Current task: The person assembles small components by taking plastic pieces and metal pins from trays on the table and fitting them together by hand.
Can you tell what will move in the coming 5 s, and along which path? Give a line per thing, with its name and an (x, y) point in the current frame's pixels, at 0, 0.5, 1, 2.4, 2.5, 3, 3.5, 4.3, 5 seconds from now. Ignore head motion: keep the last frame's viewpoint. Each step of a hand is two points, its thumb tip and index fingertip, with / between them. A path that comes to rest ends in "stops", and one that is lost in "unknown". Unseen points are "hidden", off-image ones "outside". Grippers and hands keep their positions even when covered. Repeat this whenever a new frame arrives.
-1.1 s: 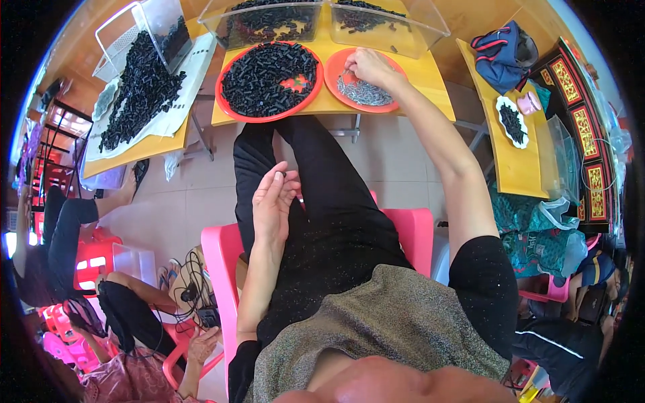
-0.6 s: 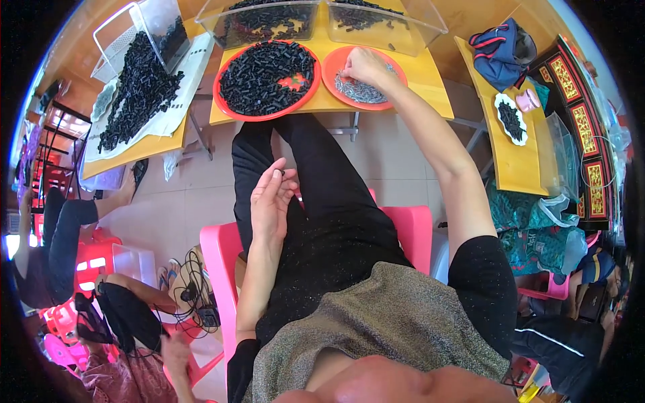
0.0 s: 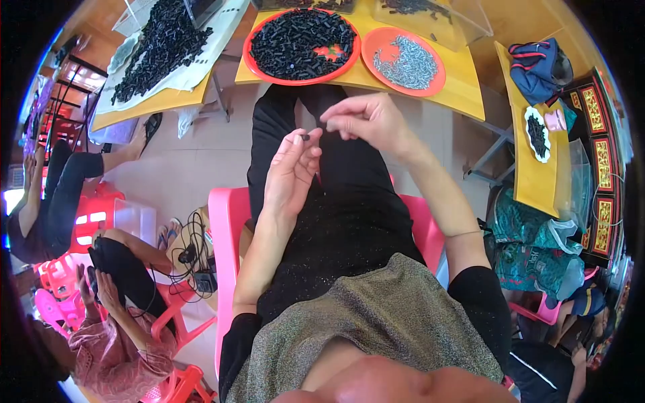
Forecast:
small silver metal pin: (324, 125) (318, 136) (318, 139) hidden hidden hidden hidden hidden hidden
left hand: (295, 138)/(303, 133) (306, 142)/(313, 130) (311, 144)/(310, 131) (295, 140)/(301, 134) (296, 140)/(303, 133) (295, 139)/(302, 133) (292, 139)/(300, 132) (291, 140)/(297, 128) (299, 141)/(300, 131)
right hand: (333, 123)/(324, 118) (328, 132)/(322, 117) (328, 135)/(319, 118) (326, 48)/(315, 45) (345, 52)/(334, 52) (334, 41)/(329, 39) (319, 41)/(321, 39) (318, 142)/(314, 137) (319, 151)/(319, 132)

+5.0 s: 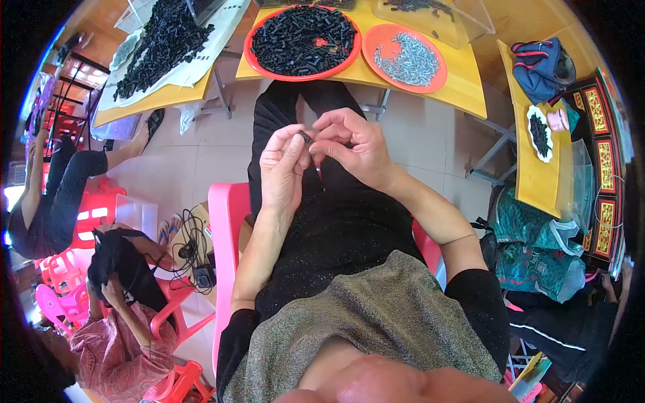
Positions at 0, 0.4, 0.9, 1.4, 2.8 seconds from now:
small black plastic piece: (304, 136) (309, 139) (317, 139) (322, 146) hidden
small black plastic piece: (311, 141) (316, 140) (319, 138) (324, 145) hidden
left hand: (298, 137)/(299, 127) (301, 139)/(306, 129) (308, 141)/(323, 138) (315, 144)/(329, 147) (324, 146)/(328, 144)
right hand: (318, 147)/(319, 127) (320, 155)/(315, 126) (323, 158)/(320, 131) (329, 161)/(336, 140) (321, 169)/(337, 151)

